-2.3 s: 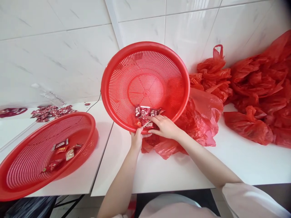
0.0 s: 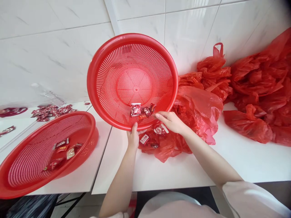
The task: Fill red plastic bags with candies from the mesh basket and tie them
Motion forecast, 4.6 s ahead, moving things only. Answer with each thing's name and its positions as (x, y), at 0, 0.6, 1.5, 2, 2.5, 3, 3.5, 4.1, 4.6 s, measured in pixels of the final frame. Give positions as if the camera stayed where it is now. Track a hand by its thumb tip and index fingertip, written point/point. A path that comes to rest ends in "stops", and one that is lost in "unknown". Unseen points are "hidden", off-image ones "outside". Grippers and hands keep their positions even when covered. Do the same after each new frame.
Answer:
red mesh basket: (133, 82) (153, 88) (127, 83) (118, 82) (126, 82) (159, 87) (123, 88) (115, 90) (139, 62)
bunch of wrapped candies: (142, 111) (148, 118) (152, 123) (154, 142) stops
left hand: (136, 122)/(133, 117) (147, 126)/(145, 121) (134, 121)/(130, 117) (130, 121)/(124, 116) (134, 121)/(128, 116) (143, 125)/(141, 119) (129, 122)/(124, 118) (123, 121)/(124, 120) (113, 124)/(111, 120)
right hand: (156, 116)/(152, 118) (150, 125)/(152, 117) (153, 127)/(149, 119) (154, 126)/(146, 123) (153, 121)/(148, 118) (150, 138)/(146, 120) (156, 124)/(155, 122) (153, 136)/(149, 124) (169, 102)/(166, 103)

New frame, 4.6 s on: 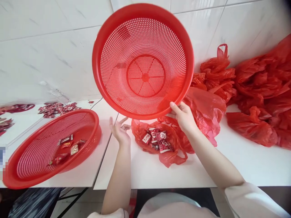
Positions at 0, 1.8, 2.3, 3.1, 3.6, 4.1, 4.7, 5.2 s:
red mesh basket: (143, 62) hidden (64, 144) stops
red plastic bag: (158, 141) (154, 138) (156, 143) (154, 142) (150, 137) (152, 142) (155, 143) (156, 140)
bunch of wrapped candies: (157, 140) (157, 140) (153, 143) (153, 141) (150, 140) (151, 143) (152, 140) (158, 139)
left hand: (115, 122)/(113, 118) (138, 121)/(139, 122) (142, 129)/(139, 130) (125, 119)/(123, 123) (135, 121)/(133, 119) unknown

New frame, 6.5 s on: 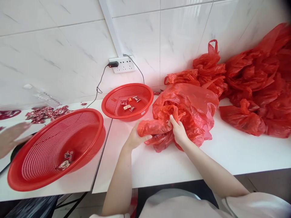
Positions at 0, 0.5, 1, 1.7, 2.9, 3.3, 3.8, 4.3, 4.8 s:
red plastic bag: (159, 133) (160, 135) (158, 135) (165, 139) (164, 139) (158, 142) (160, 141) (162, 143) (162, 144)
left hand: (151, 136)/(148, 121) (152, 128)/(152, 126) (139, 123)/(146, 121) (159, 130)/(161, 129) (171, 147)/(168, 132) (162, 131)/(163, 130) (156, 125)/(165, 129) (162, 135)/(169, 140) (160, 133)/(162, 142)
right hand: (171, 115)/(167, 121) (163, 122)/(163, 120) (167, 118)/(166, 117) (166, 119)/(173, 128) (160, 131)/(160, 133) (159, 135)/(157, 130) (167, 120)/(168, 127) (174, 112)/(166, 120) (165, 126)/(167, 131)

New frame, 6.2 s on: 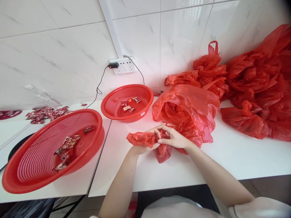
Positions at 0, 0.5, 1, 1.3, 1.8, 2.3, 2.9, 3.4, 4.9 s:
red plastic bag: (159, 145) (154, 145) (157, 136) (154, 131) (155, 137) (196, 96) (246, 115) (243, 121) (243, 121)
red plastic bag: hidden hidden (188, 140) (188, 140) (188, 140) (188, 140) (188, 140) (170, 126) (160, 130)
left hand: (162, 145)/(158, 139) (157, 135)/(158, 135) (153, 130)/(159, 135) (145, 128)/(144, 136) (144, 122)/(149, 126) (145, 122)/(147, 126) (157, 131)/(155, 133) (164, 138)/(158, 122) (155, 132)/(159, 133)
right hand: (158, 142)/(154, 132) (160, 132)/(159, 133) (169, 122)/(167, 121) (179, 115)/(179, 115) (162, 132)/(155, 129) (220, 106)/(215, 103) (247, 114)/(246, 116) (176, 130)/(174, 135) (168, 136)/(161, 124)

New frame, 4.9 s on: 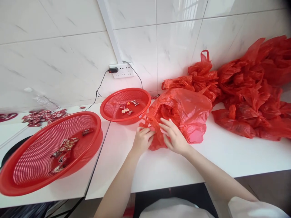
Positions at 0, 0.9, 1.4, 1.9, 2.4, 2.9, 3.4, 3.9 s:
red mesh basket: (126, 106) (126, 106) (126, 106) (126, 106) (124, 104) (133, 90) (149, 88) (148, 87)
red plastic bag: (157, 131) (149, 138) (150, 140) (150, 142) stops
bunch of wrapped candies: (128, 108) (128, 108) (128, 108) (128, 108) (126, 106) (142, 114) (147, 117) (146, 114)
left hand: (152, 134)/(156, 134) (144, 146)/(139, 144) (140, 144)/(136, 140) (139, 125)/(141, 135) (129, 122)/(131, 118) (135, 126)/(137, 121) (141, 129)/(143, 125) (140, 129)/(140, 125)
right hand: (165, 136)/(158, 125) (168, 130)/(168, 133) (171, 144)/(161, 137) (155, 144)/(151, 132) (152, 119)/(150, 117) (157, 118)/(153, 114) (150, 132)/(143, 124) (152, 123)/(148, 117)

